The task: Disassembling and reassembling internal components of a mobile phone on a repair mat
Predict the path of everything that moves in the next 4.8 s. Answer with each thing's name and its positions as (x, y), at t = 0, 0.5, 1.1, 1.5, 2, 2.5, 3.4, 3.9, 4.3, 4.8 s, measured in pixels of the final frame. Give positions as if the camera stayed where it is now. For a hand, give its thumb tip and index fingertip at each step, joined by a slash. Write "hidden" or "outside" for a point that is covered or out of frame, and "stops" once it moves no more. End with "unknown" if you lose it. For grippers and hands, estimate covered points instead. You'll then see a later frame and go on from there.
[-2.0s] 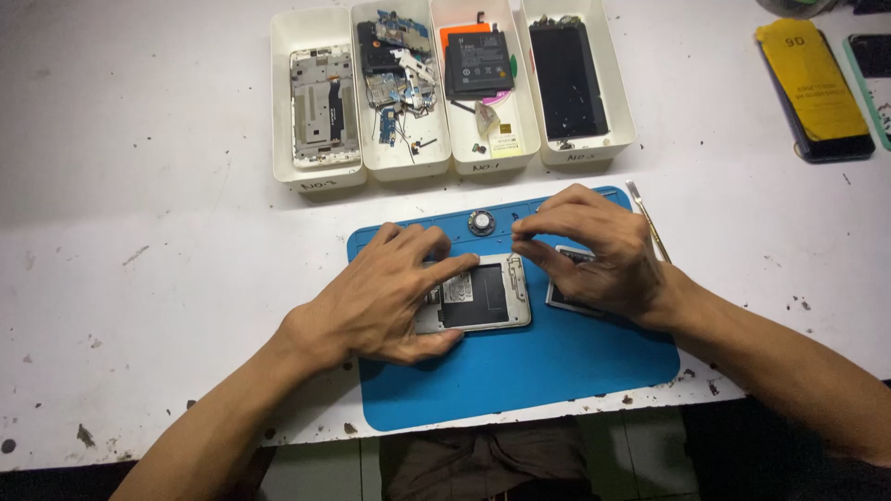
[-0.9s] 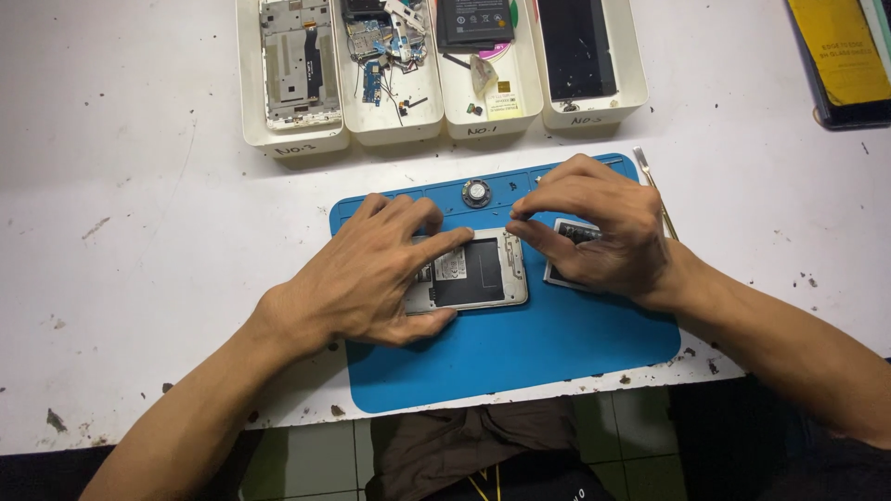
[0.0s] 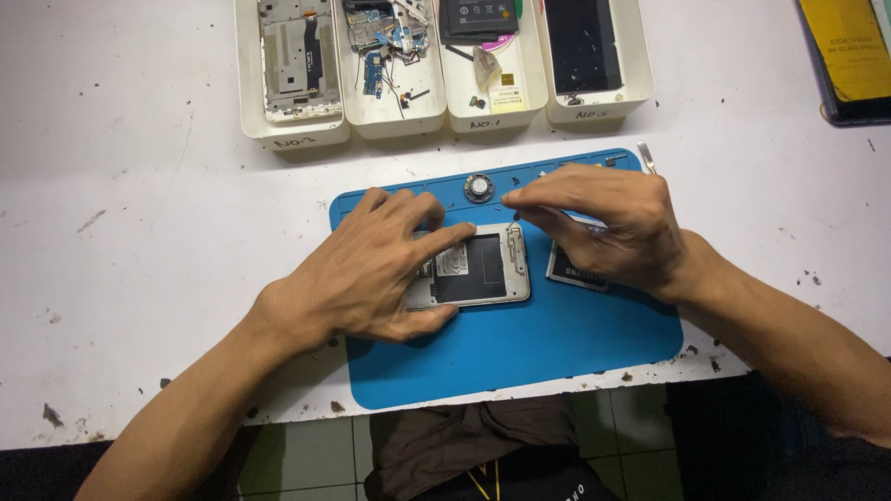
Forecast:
white smartphone with back cover removed: (447, 267) (446, 268) (448, 266) (447, 268) (446, 270) (448, 270) (457, 244) (468, 242) stops
left hand: (454, 318)/(471, 228) (453, 317)/(470, 229) (454, 318)/(472, 223) (451, 320)/(455, 224) (454, 319)/(456, 230) (450, 321)/(459, 231) (442, 260)/(455, 246) (446, 258)/(473, 245) (450, 253)/(475, 230) (425, 214)/(446, 194)
right hand: (522, 219)/(513, 202) (506, 238)/(526, 223) (538, 213)/(525, 181) (513, 241)/(509, 223) (524, 317)/(515, 219) (528, 320)/(522, 221) (539, 247)/(517, 229) (520, 252)/(500, 234) (528, 237)/(515, 232) (544, 188)/(538, 224)

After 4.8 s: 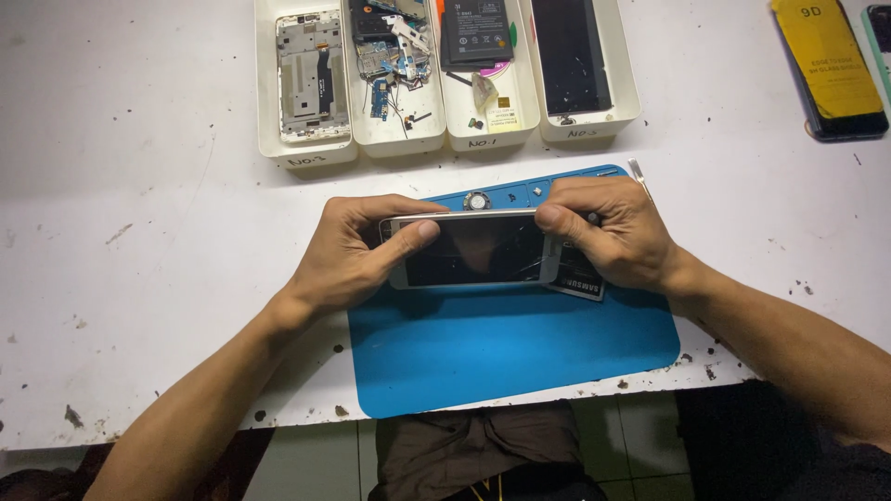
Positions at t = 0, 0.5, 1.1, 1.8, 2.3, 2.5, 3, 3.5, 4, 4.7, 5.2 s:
white smartphone with back cover removed: (471, 249) (463, 218) (470, 217) (473, 204) (473, 235) (477, 246) (479, 269) (500, 271) (485, 250) (488, 259) (488, 257)
left hand: (427, 227)/(446, 208) (431, 234)/(443, 232) (416, 222)/(426, 217) (411, 200)/(434, 185) (437, 246)/(456, 220) (437, 255)/(458, 232) (454, 279)/(487, 263) (449, 281)/(474, 264) (442, 268)/(458, 250) (446, 266)/(466, 224) (441, 276)/(463, 255)
right hand: (538, 202)/(533, 237) (531, 243)/(520, 215) (536, 233)/(526, 212) (544, 211)/(538, 214) (537, 247)/(523, 227) (546, 249)/(525, 230) (533, 285)/(512, 267) (549, 275)/(533, 262) (515, 313)/(510, 272) (542, 272)/(530, 258) (534, 269)/(520, 248)

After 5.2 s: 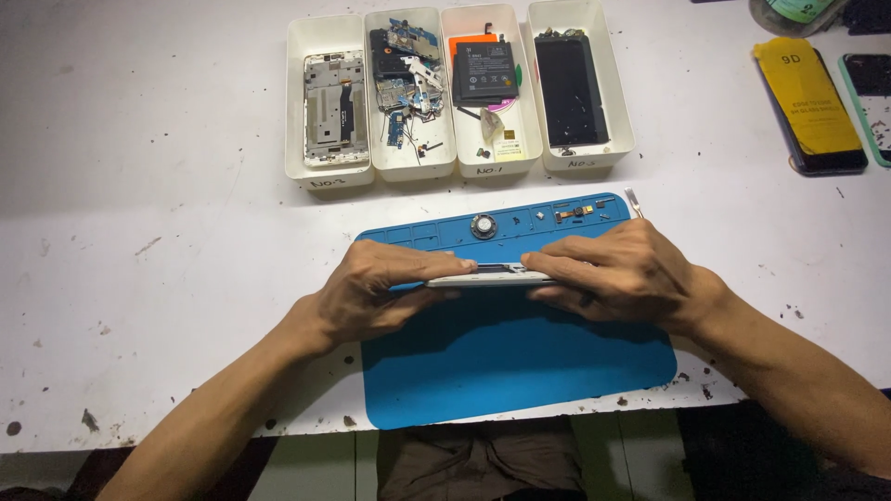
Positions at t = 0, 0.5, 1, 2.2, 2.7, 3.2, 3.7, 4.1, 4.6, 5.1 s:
white smartphone with back cover removed: (494, 274) (497, 278) (514, 285) (479, 279) (473, 283) (486, 288) stops
small precision screwdriver: hidden hidden hidden hidden hidden (573, 224) (560, 269) (552, 265) hidden hidden
left hand: (449, 291)/(471, 270) (449, 293)/(479, 272) (428, 290)/(457, 281) (414, 314)/(442, 235) (415, 323)/(441, 245) (435, 333)/(450, 248) (434, 356)/(451, 252) (409, 222)/(367, 253) (422, 323)/(449, 285) (430, 329)/(451, 284)
right hand: (537, 287)/(523, 267) (541, 282)/(530, 269) (551, 338)/(526, 252) (517, 326)/(510, 236) (567, 327)/(531, 240) (585, 230)/(544, 237) (570, 250)/(551, 244) (554, 264)/(553, 239) (495, 299)/(479, 283) (439, 301)/(425, 288)

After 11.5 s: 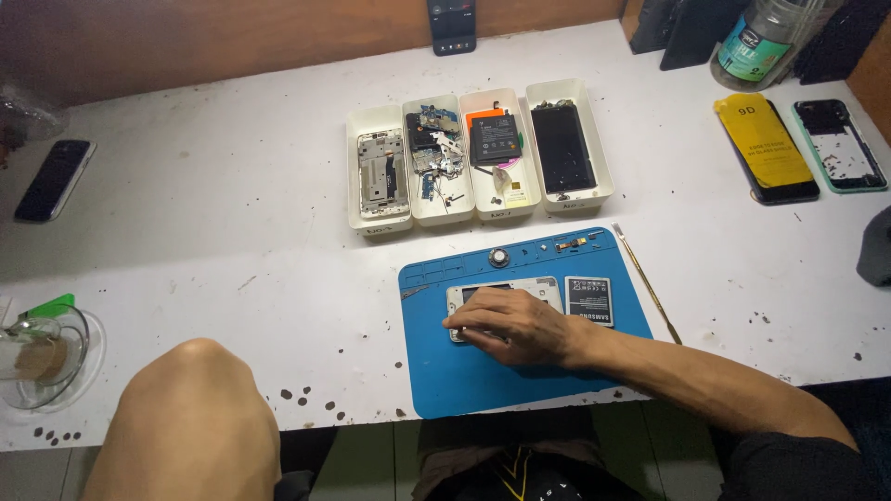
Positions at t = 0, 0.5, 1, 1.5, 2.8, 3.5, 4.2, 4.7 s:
right hand: (458, 333)/(443, 331) (456, 333)/(443, 332) (459, 329)/(446, 320) (458, 327)/(441, 316) (469, 324)/(441, 297) (467, 327)/(460, 326) stops

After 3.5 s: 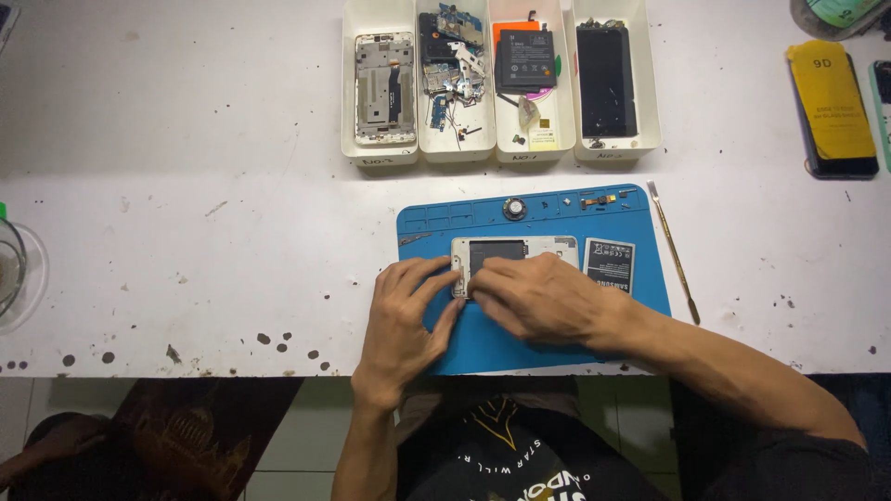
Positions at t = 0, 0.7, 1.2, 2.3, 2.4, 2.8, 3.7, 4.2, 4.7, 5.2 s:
small precision screwdriver: hidden hidden hidden hidden hidden hidden (585, 160) (559, 194) hidden hidden
right hand: (478, 291)/(469, 288) (468, 300)/(459, 294) (472, 290)/(464, 290) (462, 289)/(481, 295) (460, 285)/(483, 291) (519, 243)/(532, 246) (585, 171)/(563, 164) (545, 199)/(536, 186) (532, 242)/(511, 226) (536, 251)/(509, 233)

